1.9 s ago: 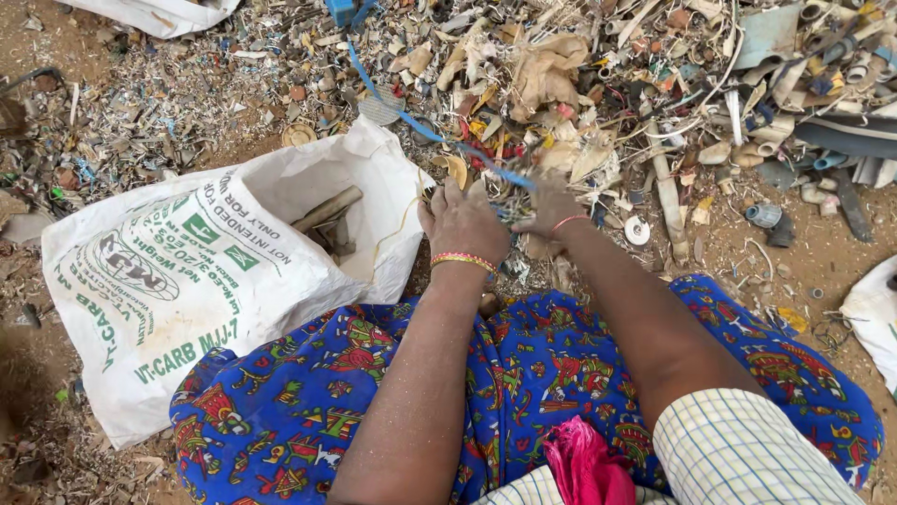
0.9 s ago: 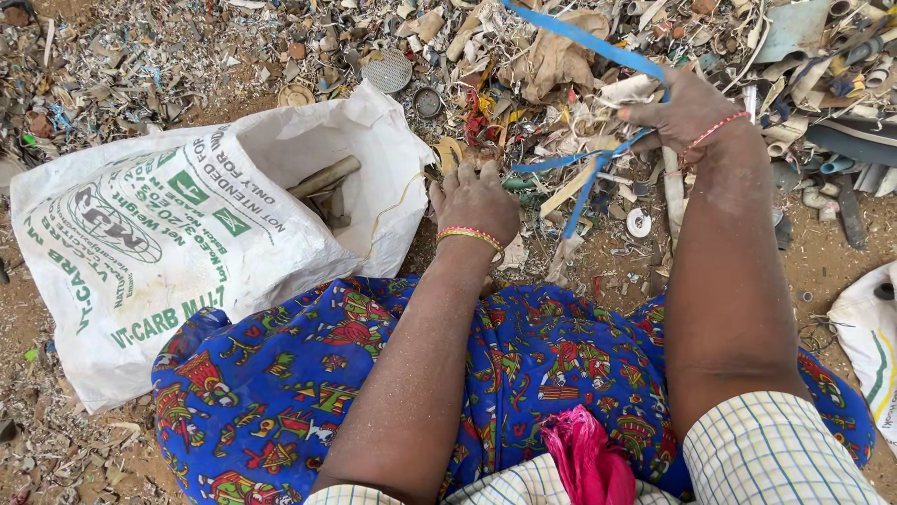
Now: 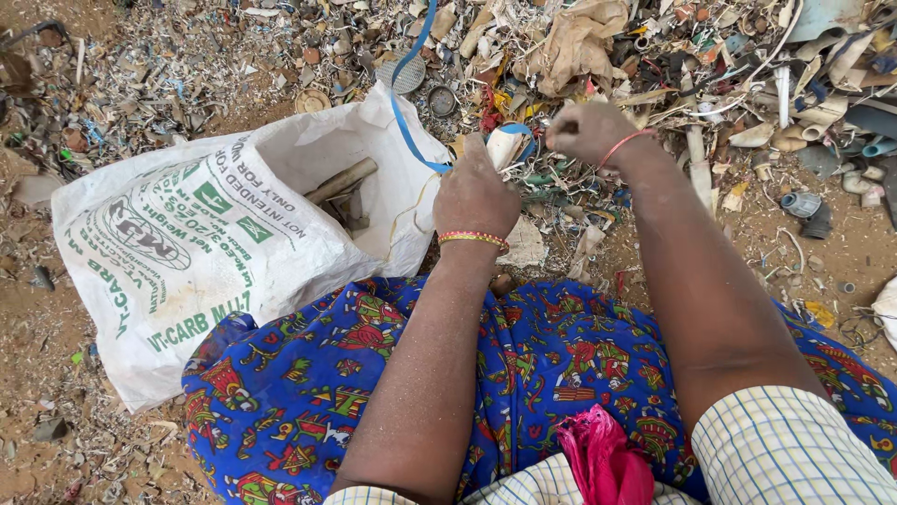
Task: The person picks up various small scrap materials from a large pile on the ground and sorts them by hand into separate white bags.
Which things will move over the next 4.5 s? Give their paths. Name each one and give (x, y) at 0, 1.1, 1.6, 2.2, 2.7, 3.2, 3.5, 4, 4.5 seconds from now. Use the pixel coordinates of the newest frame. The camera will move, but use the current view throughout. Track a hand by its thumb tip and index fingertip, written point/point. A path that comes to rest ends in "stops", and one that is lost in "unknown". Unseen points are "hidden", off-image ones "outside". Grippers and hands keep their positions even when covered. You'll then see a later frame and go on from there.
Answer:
bunch of blue strapping and pale scraps: (502, 146) (496, 140) (489, 133) (478, 127) (461, 129) (511, 134) (508, 134) (497, 138) (478, 129)
green plastic strip: hidden (545, 171) (604, 26) (422, 119) (407, 125) (464, 100) (445, 93) (439, 96) (436, 93)
crumpled dark green scrap: (540, 180) (540, 180) (540, 180) (545, 165) (549, 157) (546, 152) (570, 129) (600, 98) (624, 75)
left hand: (500, 183)/(477, 150) (515, 177)/(475, 139) (509, 159)/(478, 150) (506, 145)/(477, 135) (499, 144)/(460, 130) (528, 164)/(523, 117) (516, 163)/(491, 108) (495, 158)/(478, 125) (507, 146)/(486, 122)
right hand: (549, 151)/(548, 141) (565, 181)/(559, 177) (636, 70)/(620, 76) (530, 128)/(532, 143) (582, 141)/(578, 136) (543, 112)/(533, 114) (507, 127)/(505, 123) (538, 195)/(546, 162) (585, 114)/(600, 107)

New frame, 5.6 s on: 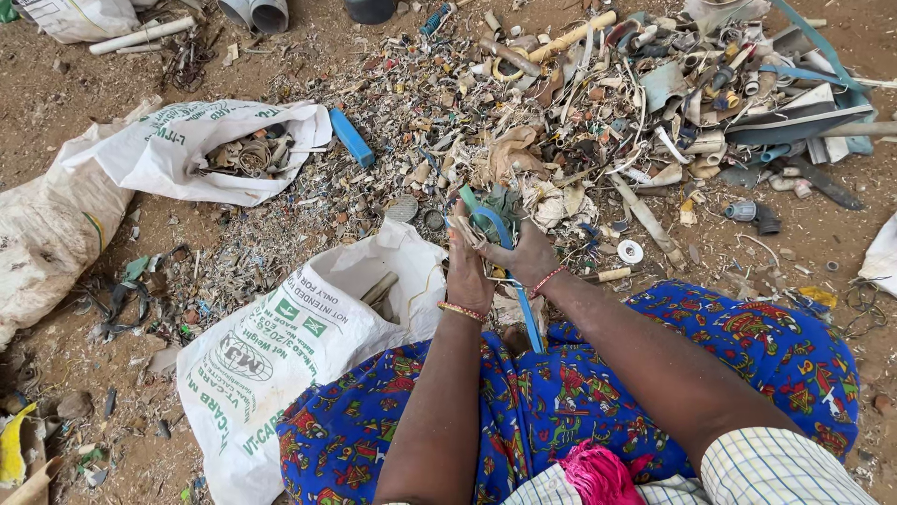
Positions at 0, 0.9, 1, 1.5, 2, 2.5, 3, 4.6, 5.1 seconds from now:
bunch of blue strapping and pale scraps: (493, 236) (562, 226) (558, 230) (537, 260) (543, 250) (516, 243) (527, 235) outside outside
green plastic strip: (472, 203) (579, 116) (568, 125) (499, 169) (522, 192) (519, 199) (515, 205) hidden hidden
crumpled dark green scrap: (505, 213) (625, 156) (617, 159) (558, 176) (546, 193) (546, 207) (547, 219) hidden outside
left hand: (471, 237)/(467, 204) (501, 233)/(557, 242) (459, 225)/(530, 220) (437, 225)/(445, 230) (470, 242)/(457, 229) (510, 242)/(478, 237) (525, 248)/(494, 231) (449, 282)/(438, 279) (448, 284)/(438, 281)
right hand: (480, 250)/(498, 214) (596, 178)/(585, 172) (587, 188)/(579, 177) (546, 215)/(529, 206) (537, 225)/(541, 217) (514, 239)/(507, 244) (517, 240)/(520, 237) outside outside

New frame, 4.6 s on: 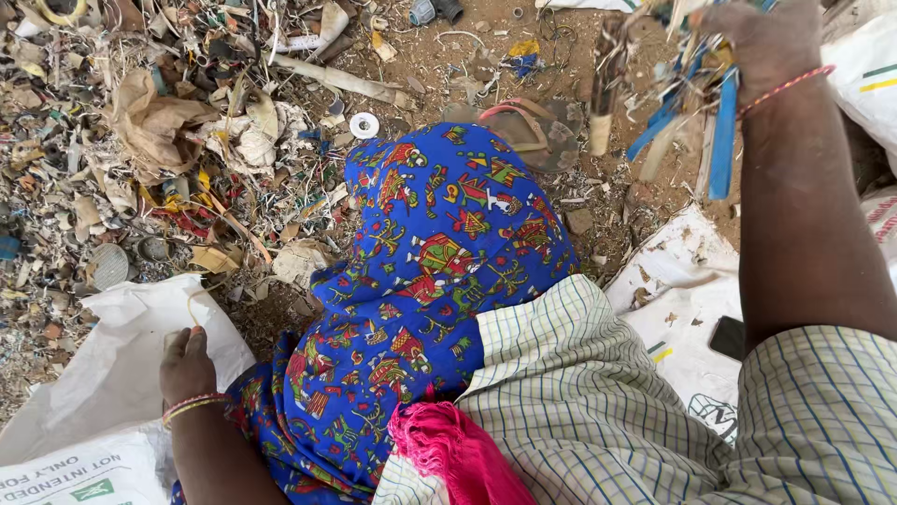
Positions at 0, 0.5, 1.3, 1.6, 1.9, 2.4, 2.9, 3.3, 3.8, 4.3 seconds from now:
bunch of blue strapping and pale scraps: (694, 91) (672, 107) (635, 174) stops
crumpled dark green scrap: hidden (687, 75) (606, 148) stops
pair of flip-flops with pink straps: (526, 136) (526, 136) (491, 136) (478, 133) (456, 114) (681, 96) (754, 157) stops
left hand: (199, 331)/(190, 331) (201, 334)/(193, 333) (207, 335)/(196, 335) (183, 328)/(166, 332) (188, 320)/(171, 323) (214, 329)/(200, 326) (185, 344)/(186, 348) (190, 319)/(192, 326) (205, 321)/(199, 319) (245, 326)/(227, 324)
right hand: (699, 15)/outside (653, 110)/(680, 106) (501, 141)/(518, 101) (480, 147)/(502, 135) (477, 125)/(473, 104) (693, 84)/(700, 69) (819, 179)/(820, 170) (629, 383)/(628, 372) (602, 282)/(595, 267) (521, 158)/(525, 150)

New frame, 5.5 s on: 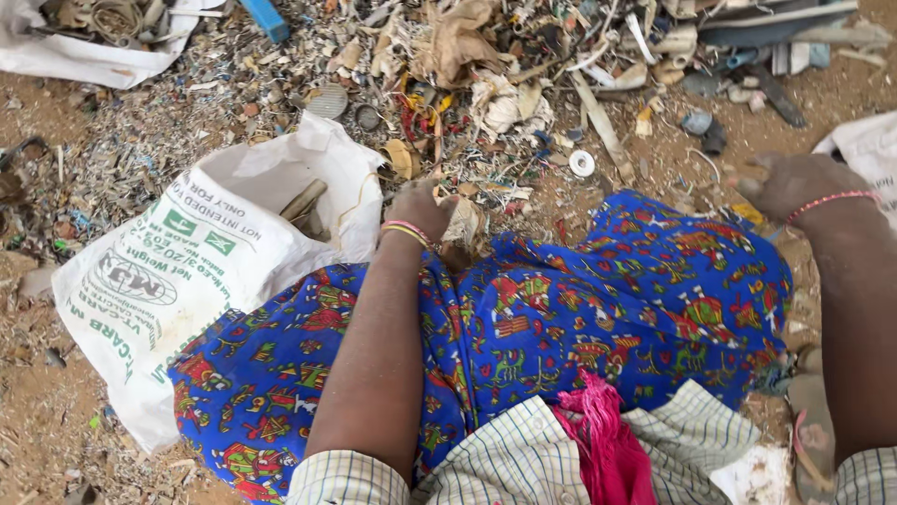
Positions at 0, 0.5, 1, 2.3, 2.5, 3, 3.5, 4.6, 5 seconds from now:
crumpled white rag: (507, 105) (507, 105) (503, 106) (475, 115) (458, 118) (481, 130) (759, 151) (760, 275) hidden
left hand: (455, 200)/(431, 183) (459, 182)/(437, 164) (454, 185)/(438, 172) (459, 186)/(440, 170) (460, 185)/(441, 173) (463, 155)/(408, 118) (447, 169)/(398, 134) (443, 191)/(403, 154) (457, 187)/(416, 149)
right hand: (733, 185)/(755, 159) (516, 145)/(519, 129) (528, 137)/(520, 136) (495, 155)/(512, 105) (482, 144)/(485, 106) (516, 127)/(498, 92) (793, 181)/(813, 141) (770, 332)/(775, 326) (746, 343)/(756, 340)

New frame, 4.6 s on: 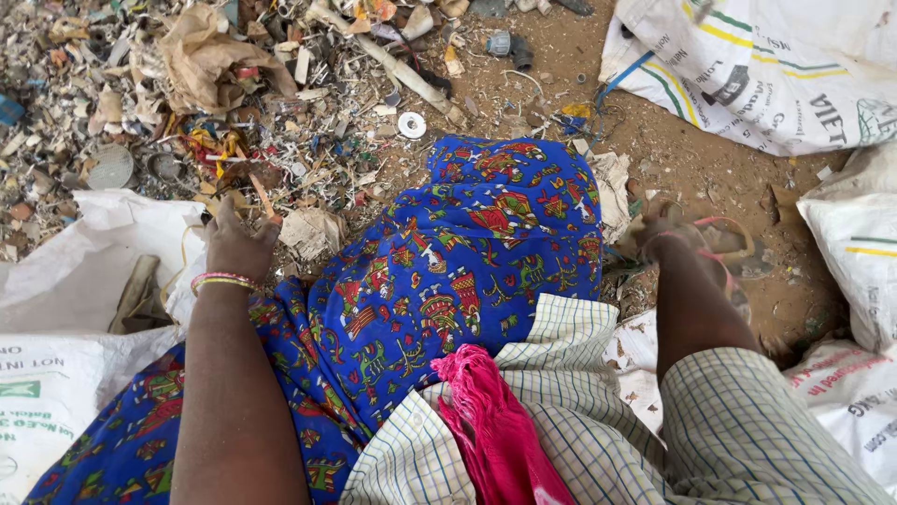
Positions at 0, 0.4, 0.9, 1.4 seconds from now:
cream plastic shard: hidden hidden (680, 89) (292, 148)
left hand: (283, 221)/(225, 198) (294, 211)/(234, 188) (301, 208)/(250, 182) (298, 170)/(284, 150)
right hand: (633, 234)/(636, 227) (618, 251)/(625, 245) (693, 84)/(696, 72) (299, 140)/(293, 127)

